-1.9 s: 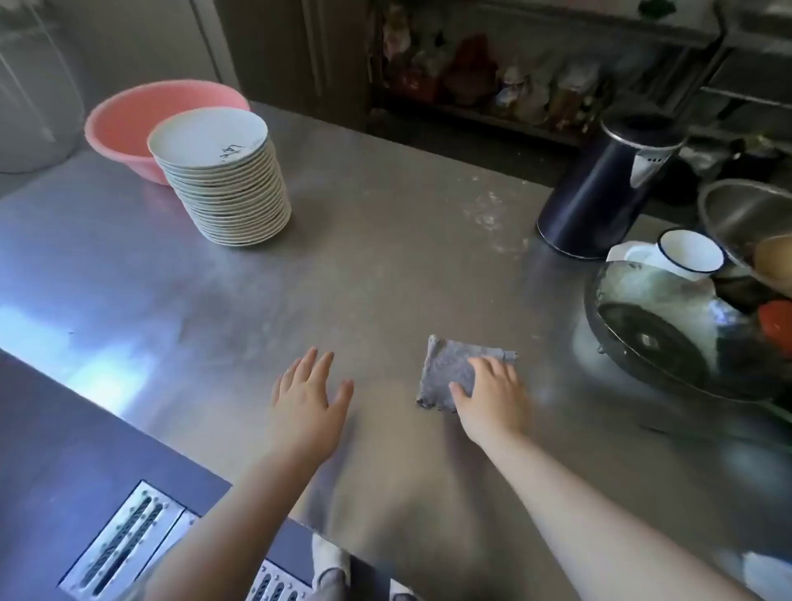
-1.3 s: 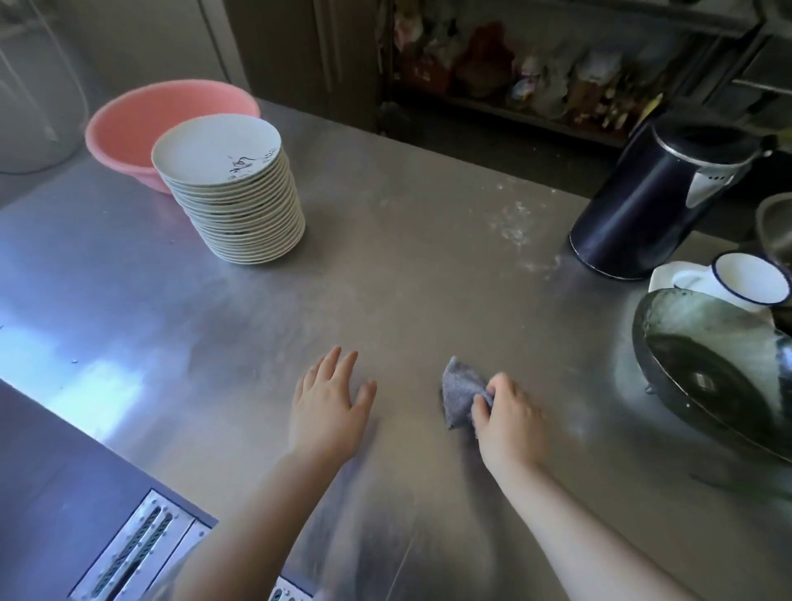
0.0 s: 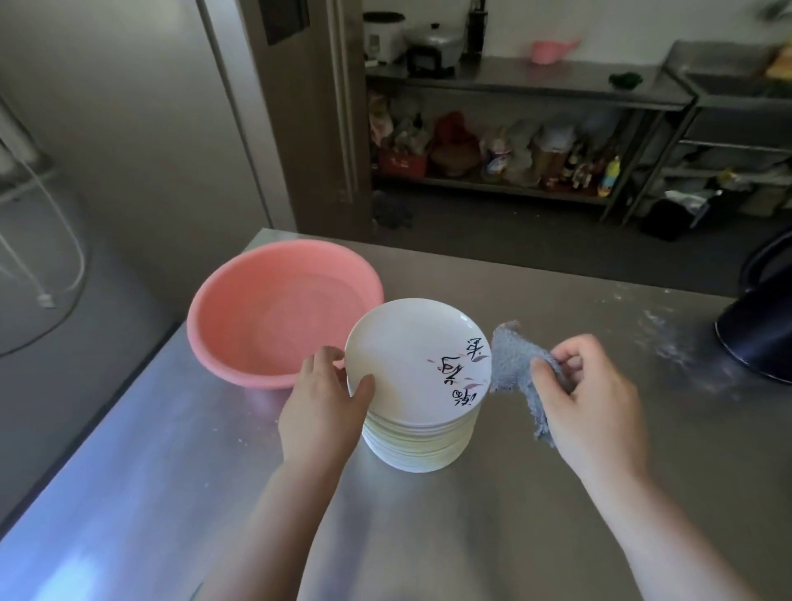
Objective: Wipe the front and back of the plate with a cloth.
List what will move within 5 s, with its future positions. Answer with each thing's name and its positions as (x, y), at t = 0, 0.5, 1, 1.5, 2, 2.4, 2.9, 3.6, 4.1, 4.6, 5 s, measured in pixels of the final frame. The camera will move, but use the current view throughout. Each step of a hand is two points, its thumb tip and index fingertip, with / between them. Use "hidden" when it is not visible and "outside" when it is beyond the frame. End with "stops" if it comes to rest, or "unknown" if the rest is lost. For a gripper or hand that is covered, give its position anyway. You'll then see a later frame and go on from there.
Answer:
gray cleaning cloth: (520, 368) (480, 371) (568, 401) outside outside outside outside outside (749, 590) (746, 583) (773, 599)
white plate with black calligraphy: (418, 362) (419, 357) (460, 358) (788, 561) outside outside outside outside outside outside outside
left hand: (366, 374)/(344, 356) (366, 365)/(350, 349) (404, 368)/(386, 353) (668, 535)/(665, 524) outside outside outside outside outside outside outside
right hand: (542, 360)/(553, 368) (500, 365)/(513, 370) (593, 393)/(609, 405) outside outside outside outside outside outside/(756, 598) outside outside

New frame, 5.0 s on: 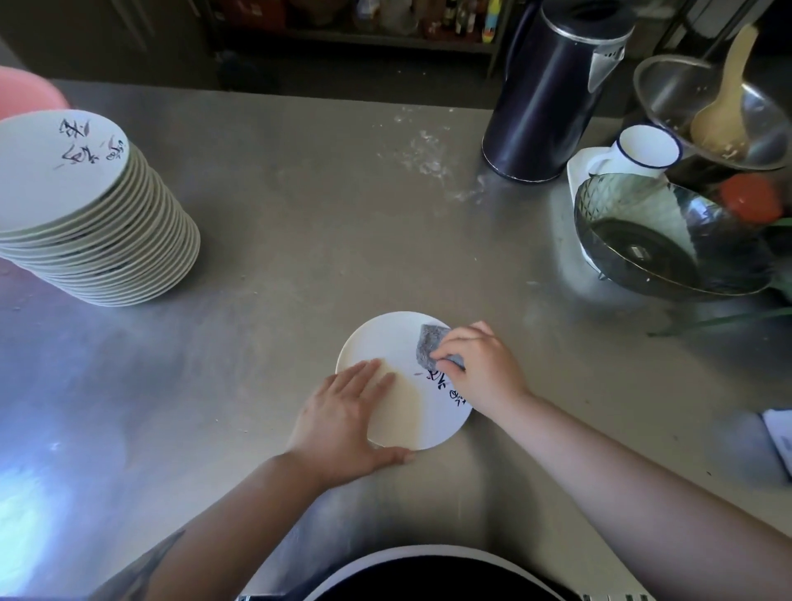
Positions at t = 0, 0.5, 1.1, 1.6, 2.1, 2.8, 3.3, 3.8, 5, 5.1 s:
gray cleaning cloth: (433, 347) (425, 349) (432, 359) (436, 387) (443, 364) (428, 393) (424, 399) (478, 319) (491, 237) (464, 238)
white plate with black calligraphy: (405, 380) (406, 385) (404, 382) (403, 380) (412, 375) (402, 371) (401, 370) (406, 340) (391, 325) (401, 338)
left hand: (418, 456)/(389, 383) (396, 438)/(396, 348) (390, 429)/(375, 380) (388, 419)/(375, 377) (387, 403)/(381, 356) (382, 413)/(376, 378) (375, 411)/(375, 381) (385, 332)/(367, 291) (348, 329)/(327, 245) (373, 337)/(350, 257)
right hand: (438, 360)/(429, 356) (437, 360)/(426, 360) (449, 370)/(437, 372) (444, 401)/(432, 401) (465, 372)/(448, 376) (429, 418)/(427, 404) (423, 426)/(425, 417) (449, 325)/(446, 317) (468, 233)/(461, 212) (445, 236)/(436, 213)

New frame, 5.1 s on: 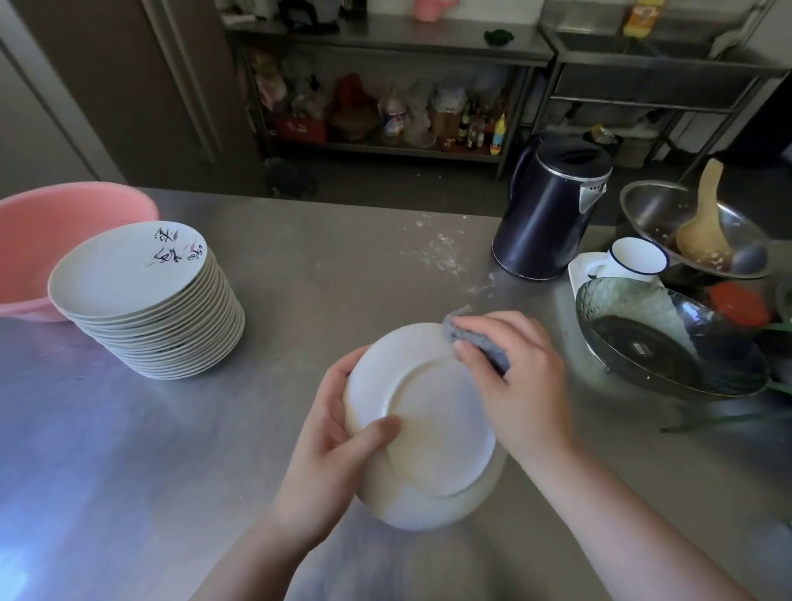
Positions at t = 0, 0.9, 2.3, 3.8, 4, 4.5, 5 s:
gray cleaning cloth: (478, 341) (410, 369) (440, 365) (455, 334) (428, 351) (475, 336) (467, 371)
white plate with black calligraphy: (426, 426) (420, 440) (411, 291) (434, 364) (427, 348) (423, 378) (397, 421)
left hand: (403, 425)/(385, 353) (403, 429)/(398, 357) (362, 293)/(338, 253) (407, 349)/(413, 291) (383, 335)/(391, 284) (381, 369)/(391, 306) (392, 419)/(424, 377)
right hand: (463, 338)/(455, 319) (404, 363)/(393, 358) (436, 364)/(432, 347) (445, 318)/(441, 299) (429, 367)/(411, 351) (478, 320)/(466, 305) (433, 386)/(418, 361)

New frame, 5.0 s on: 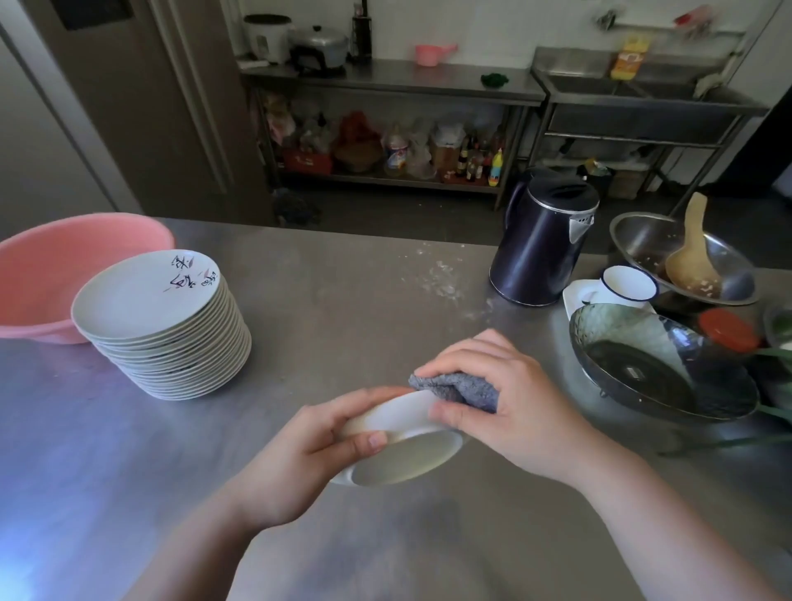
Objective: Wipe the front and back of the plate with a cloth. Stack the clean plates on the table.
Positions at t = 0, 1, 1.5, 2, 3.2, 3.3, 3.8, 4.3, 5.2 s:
gray cleaning cloth: (460, 389) (481, 391) (463, 398) (459, 389) (298, 389) (263, 376) (164, 346) (163, 326) (172, 325)
white plate with black calligraphy: (396, 437) (389, 380) (395, 387) (411, 357) (413, 364) stops
white plate with black calligraphy: (146, 294) (146, 294) (146, 294) (146, 294) (146, 294) (146, 294) (146, 295) (157, 295) (171, 298)
left hand: (391, 434)/(421, 395) (374, 403)/(368, 371) (385, 410)/(372, 383) (408, 403)/(384, 357) (166, 435)/(159, 409) (127, 411)/(121, 389) (93, 314)/(76, 300) (102, 317)/(82, 300) (108, 308)/(97, 302)
right hand: (429, 403)/(415, 380) (453, 392)/(455, 378) (445, 400)/(446, 382) (442, 390)/(445, 373) (283, 400)/(276, 386) (250, 385)/(241, 372) (159, 349)/(142, 334) (162, 329)/(143, 313) (167, 328)/(151, 311)

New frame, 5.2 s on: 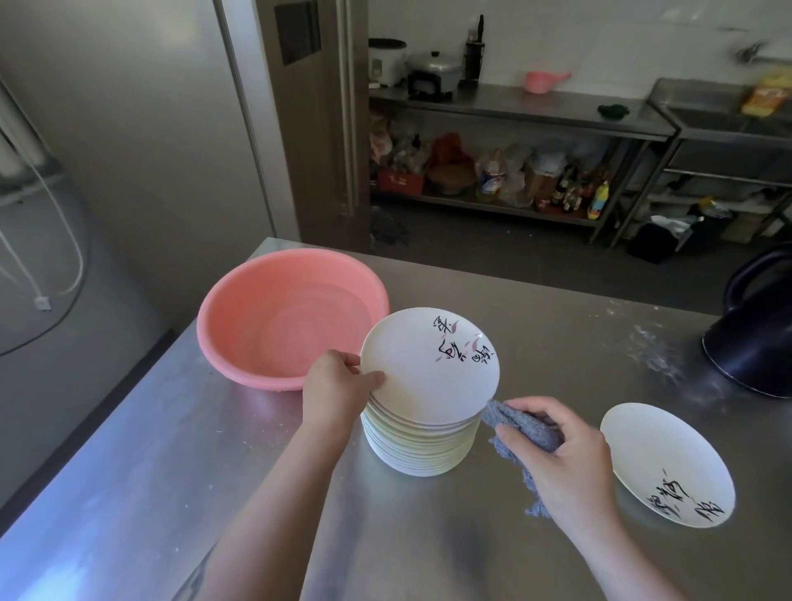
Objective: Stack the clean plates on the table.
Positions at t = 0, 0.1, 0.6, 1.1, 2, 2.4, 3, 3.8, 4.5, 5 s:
gray cleaning cloth: (525, 431) (525, 429) (541, 426) outside outside outside outside outside (724, 600) outside
white plate with black calligraphy: (429, 366) (432, 368) (433, 365) (579, 467) outside outside outside outside outside outside
left hand: (380, 376)/(360, 364) (380, 377)/(364, 369) (373, 368)/(364, 353) (511, 467)/(500, 448) outside outside outside outside outside outside
right hand: (502, 428)/(505, 414) (501, 428)/(504, 413) (519, 421)/(523, 408) (758, 527)/(781, 510) outside outside outside outside outside outside

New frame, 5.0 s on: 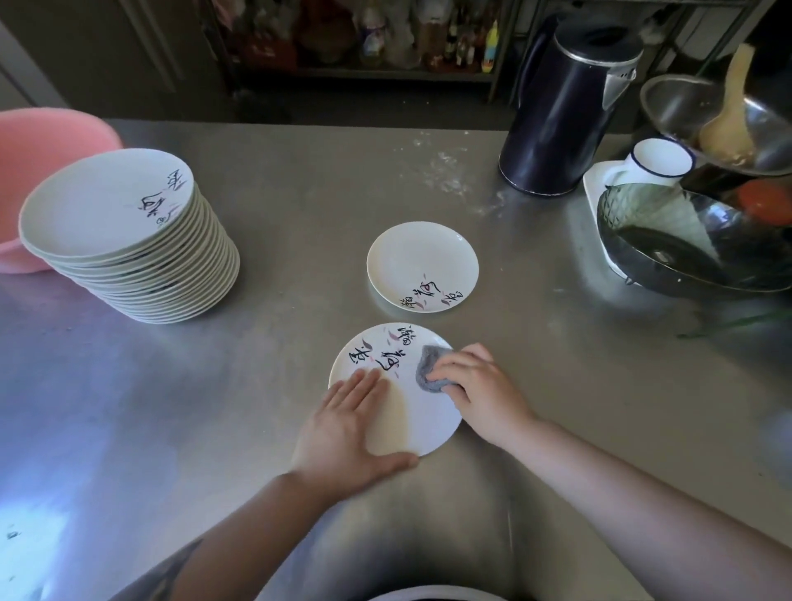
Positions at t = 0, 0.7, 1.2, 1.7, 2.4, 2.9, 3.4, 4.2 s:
gray cleaning cloth: (433, 368) (419, 389) (406, 402) (391, 413) (412, 315) (414, 249) (386, 105) (102, 46)
white plate with black calligraphy: (396, 392) (378, 389) (378, 377) (373, 378) (299, 219) (256, 231) (202, 207) (184, 232)
left hand: (422, 457)/(385, 387) (376, 464)/(366, 376) (351, 443)/(365, 356) (356, 445)/(357, 372) (267, 304)/(217, 198) (194, 266)/(142, 139) (172, 242)/(121, 78) (168, 224)/(109, 52)
right hand: (448, 384)/(428, 376) (436, 410)/(410, 401) (424, 419)/(397, 412) (389, 437)/(392, 427) (398, 218)/(396, 193) (393, 186)/(417, 152) (351, 102)/(339, 59) (116, 70)/(109, 79)

